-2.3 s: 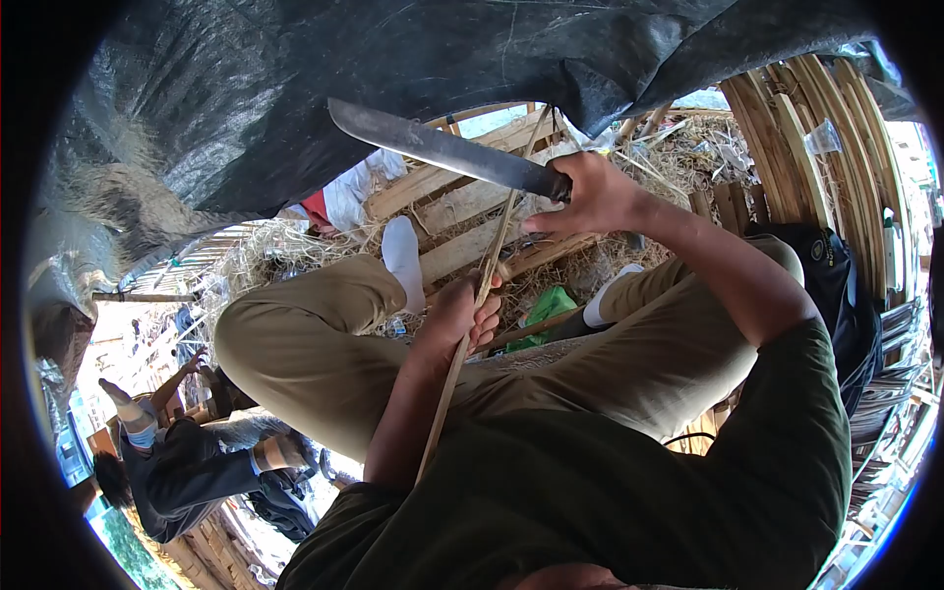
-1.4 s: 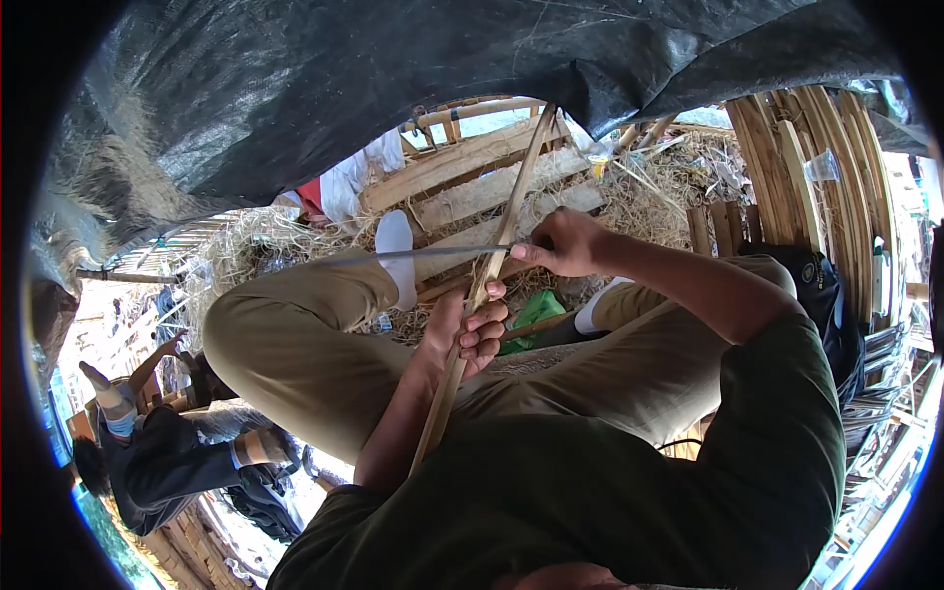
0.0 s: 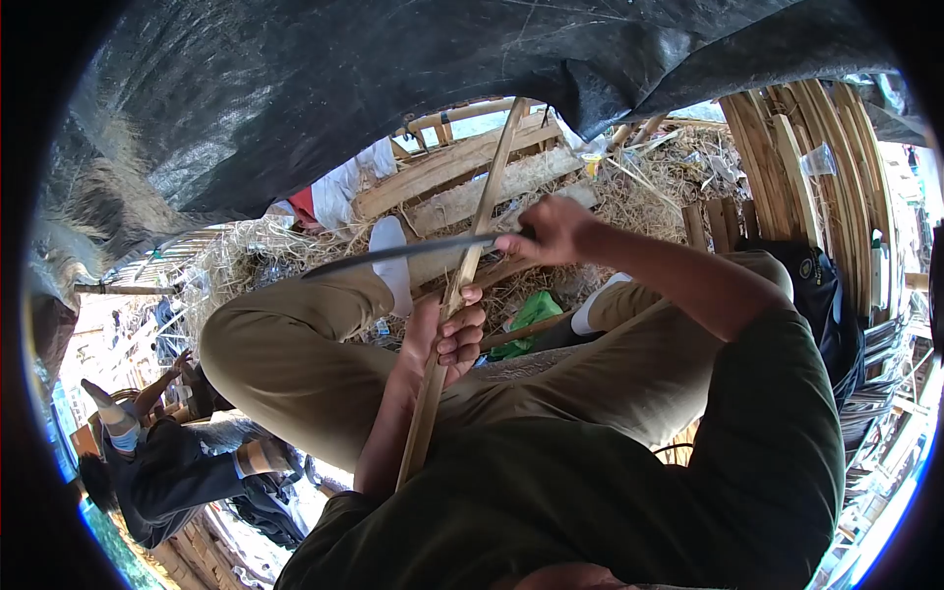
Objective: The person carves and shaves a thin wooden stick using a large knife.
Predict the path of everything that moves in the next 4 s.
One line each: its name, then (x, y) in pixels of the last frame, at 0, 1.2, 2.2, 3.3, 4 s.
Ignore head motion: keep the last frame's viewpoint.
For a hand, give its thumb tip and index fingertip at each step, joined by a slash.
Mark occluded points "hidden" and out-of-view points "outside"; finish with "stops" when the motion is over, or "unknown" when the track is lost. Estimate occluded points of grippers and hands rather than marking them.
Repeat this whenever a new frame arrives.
large knife with dark blade: (435, 245) (529, 141) (450, 201) (459, 283) (465, 284)
long thin wooden stick: (460, 288) (469, 292) (461, 281) (472, 327) (470, 320)
left hand: (461, 286)/(469, 296) (457, 302)/(472, 324) (453, 263)/(470, 293) (485, 303)/(475, 269) (480, 297)/(473, 265)
right hand: (498, 245)/(547, 247) (554, 157)/(588, 188) (499, 263)/(539, 268) (597, 271)/(630, 240) (846, 144)/(670, 101)

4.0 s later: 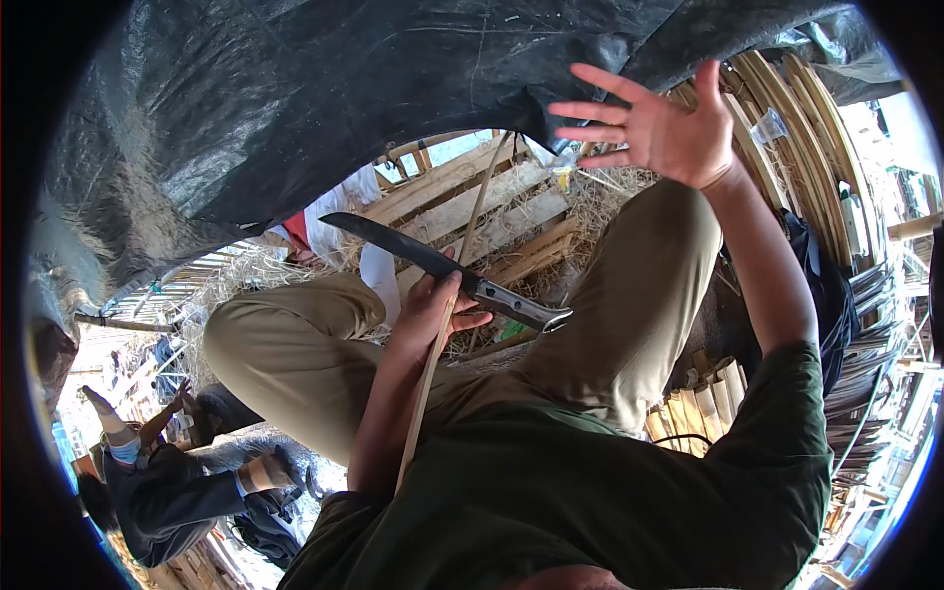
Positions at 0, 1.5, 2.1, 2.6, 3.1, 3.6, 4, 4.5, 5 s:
large knife with dark blade: (443, 267) (451, 267) (458, 266) (455, 267) (456, 260) (463, 222) (485, 192) (432, 244) (441, 224)
long thin wooden stick: (450, 299) (458, 295) (469, 301) (458, 295) (457, 286) (468, 285) (464, 287) (460, 273) (451, 269)
left hand: (456, 273)/(449, 253) (468, 284)/(475, 283) (477, 290)/(485, 297) (468, 283)/(477, 290) (462, 263)/(473, 266) (487, 266)/(488, 269) (484, 273)/(483, 282) (464, 264)/(472, 267) (456, 269)/(461, 269)
right hand: (726, 60)/(575, 73) (434, 228)/(459, 195) (445, 234)/(458, 235) (538, 185)/(500, 161) (500, 166)/(501, 217) (504, 283)/(509, 277) (543, 215)/(550, 200) (492, 238)/(535, 239) (494, 214)/(538, 222)

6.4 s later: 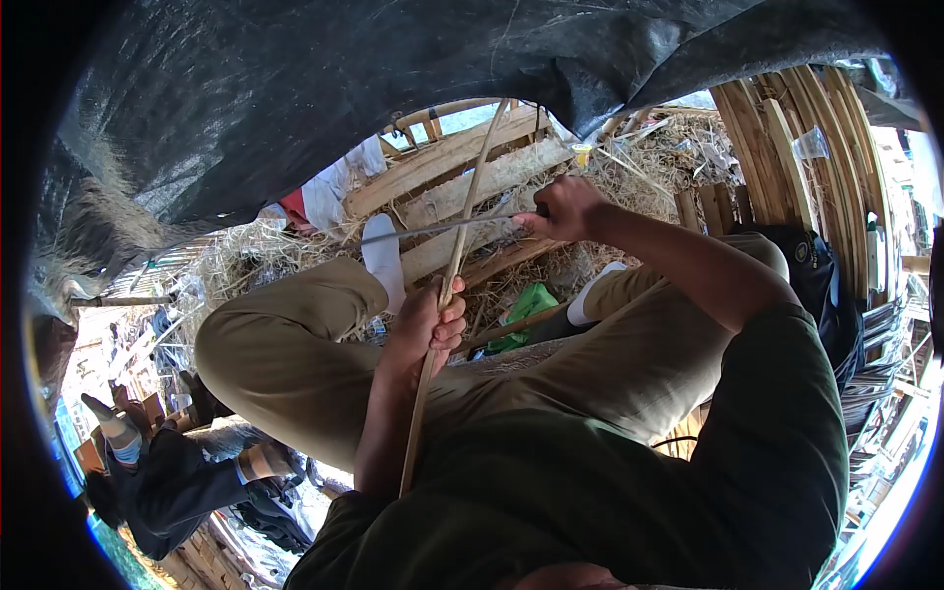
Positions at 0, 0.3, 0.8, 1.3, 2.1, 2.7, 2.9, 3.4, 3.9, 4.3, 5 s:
large knife with dark blade: (460, 223) (452, 228) (465, 196) (436, 247) (448, 240) (464, 189) (434, 255) (438, 251) (447, 236) (447, 235) (504, 173)
long thin wooden stick: (445, 291) (452, 292) (466, 289) (470, 289) (479, 290) (464, 282) (461, 283) (466, 288) (467, 296) (460, 299) (452, 361)
left hand: (447, 280)/(458, 290) (456, 282)/(465, 291) (468, 281)/(477, 294) (472, 282)/(482, 292) (482, 287)/(489, 293) (464, 283)/(474, 286) (463, 283)/(472, 288) (467, 287)/(474, 297) (467, 290)/(476, 301) (461, 299)/(470, 312) (450, 361)/(461, 370)
right hand: (512, 225)/(553, 220) (505, 222)/(554, 221) (499, 214)/(552, 218) (488, 264)/(534, 248) (501, 233)/(560, 243) (513, 199)/(567, 218) (491, 243)/(548, 246) (494, 240)/(550, 240) (513, 221)/(557, 215) (513, 224)/(551, 217) (533, 194)/(573, 199)

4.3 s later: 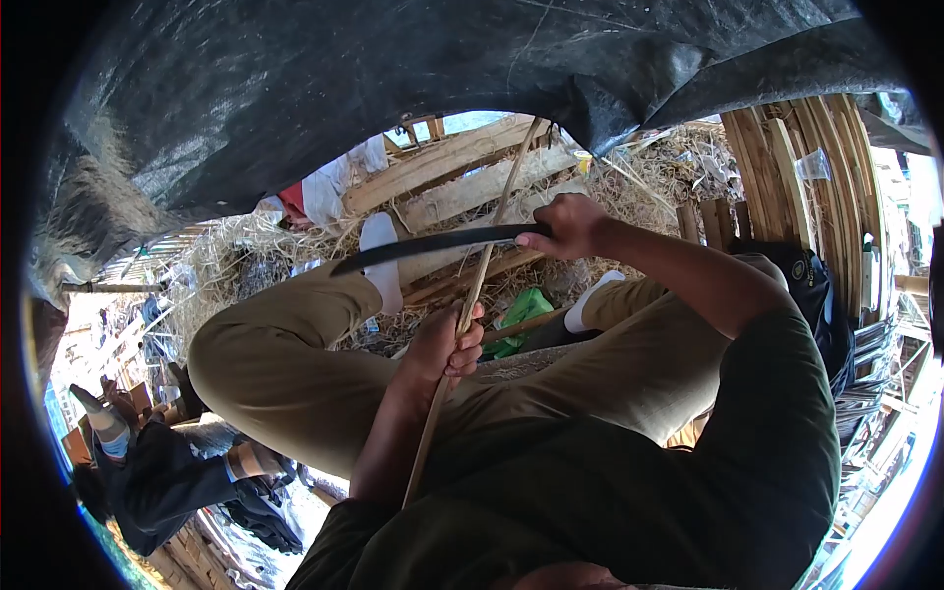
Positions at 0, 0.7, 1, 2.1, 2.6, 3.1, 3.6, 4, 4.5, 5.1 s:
large knife with dark blade: (454, 237) (514, 178) (458, 279) (491, 234) (458, 272) (444, 269) (455, 257) (438, 292) (435, 276) (473, 234)
long thin wooden stick: (469, 304) (458, 367) (462, 359) (472, 355) (465, 352) (452, 338) (461, 340) stops
left hand: (469, 304)/(479, 317) (456, 366)/(467, 376) (460, 372)/(470, 382) (466, 376)/(474, 384) (460, 365)/(468, 373) (450, 350)/(457, 358) (457, 355)/(465, 364) (456, 357)/(465, 366) stops
right hand: (523, 230)/(559, 225) (542, 201)/(581, 207) (526, 266)/(552, 247) (548, 224)/(577, 218) (527, 256)/(559, 248) (509, 265)/(544, 253) (514, 248)/(549, 240) (506, 279)/(538, 263) (513, 270)/(540, 251) (530, 231)/(563, 228)

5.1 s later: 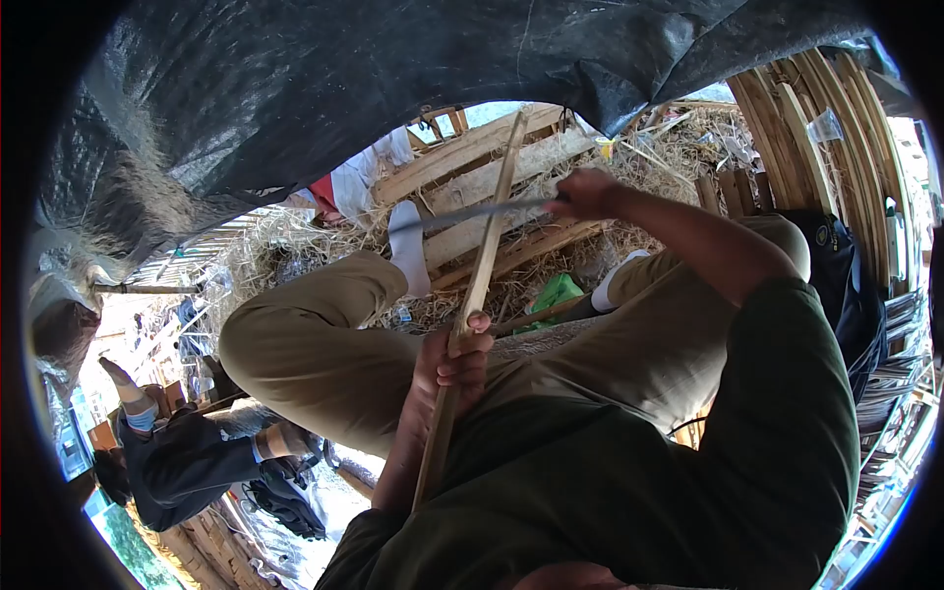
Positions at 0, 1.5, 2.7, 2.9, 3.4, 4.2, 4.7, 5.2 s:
large knife with dark blade: (490, 208) (495, 199) (444, 230) (446, 250) (454, 219) (456, 211) (496, 160) (481, 181)
long thin wooden stick: (474, 301) (478, 298) (425, 283) (447, 291) (459, 285) (453, 285) (475, 289) (464, 284)
left hand: (466, 319)/(472, 325) (465, 317)/(476, 320) (419, 302)/(426, 299) (436, 300)/(445, 298) (448, 300)/(455, 300) (449, 295)/(457, 299) (468, 302)/(475, 309) (457, 298)/(463, 303)
right hand: (544, 201)/(578, 200) (533, 198)/(568, 199) (506, 243)/(547, 236) (510, 239)/(544, 223) (506, 229)/(548, 220) (504, 228)/(542, 214) (523, 181)/(567, 197) (516, 199)/(560, 215)

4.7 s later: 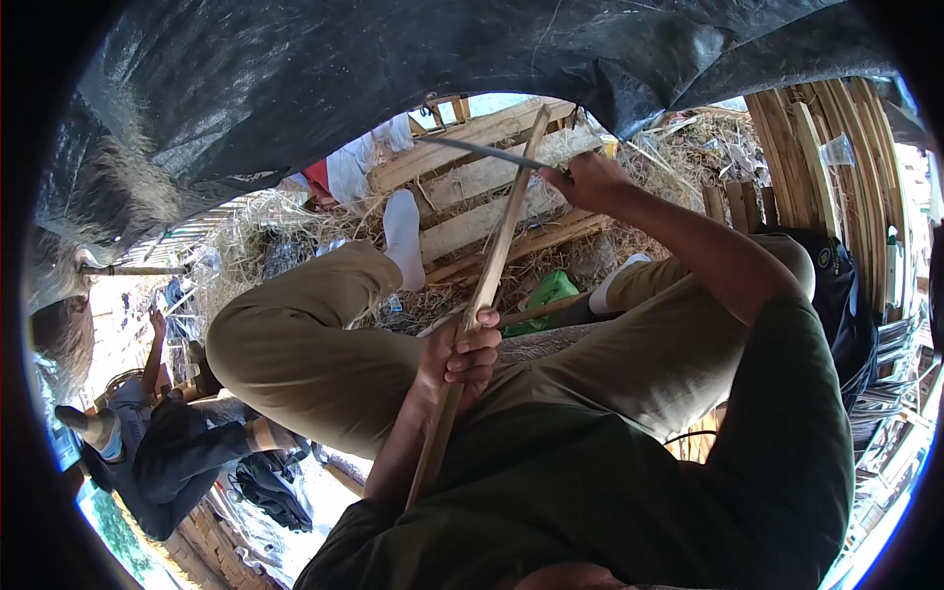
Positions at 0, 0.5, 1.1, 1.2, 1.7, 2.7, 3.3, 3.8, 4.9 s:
large knife with dark blade: (506, 156) (489, 177) (440, 245) (456, 231) (476, 211) (457, 207) (459, 227) (449, 260) (522, 172)
long thin wooden stick: (482, 298) (470, 292) (469, 284) (473, 288) (474, 291) (468, 288) (480, 293) (477, 298) (494, 299)
left hand: (473, 311)/(482, 320) (461, 305)/(469, 312) (463, 297)/(470, 302) (465, 299)/(472, 304) (465, 304)/(471, 308) (466, 307)/(471, 313) (473, 316)/(478, 323) (468, 317)/(474, 323) (478, 301)/(497, 323)
right hand: (535, 181)/(577, 200) (525, 200)/(569, 219) (500, 240)/(551, 251) (511, 228)/(559, 238) (527, 215)/(573, 222) (509, 223)/(556, 228) (526, 210)/(565, 207) (516, 240)/(552, 226) (566, 187)/(602, 205)

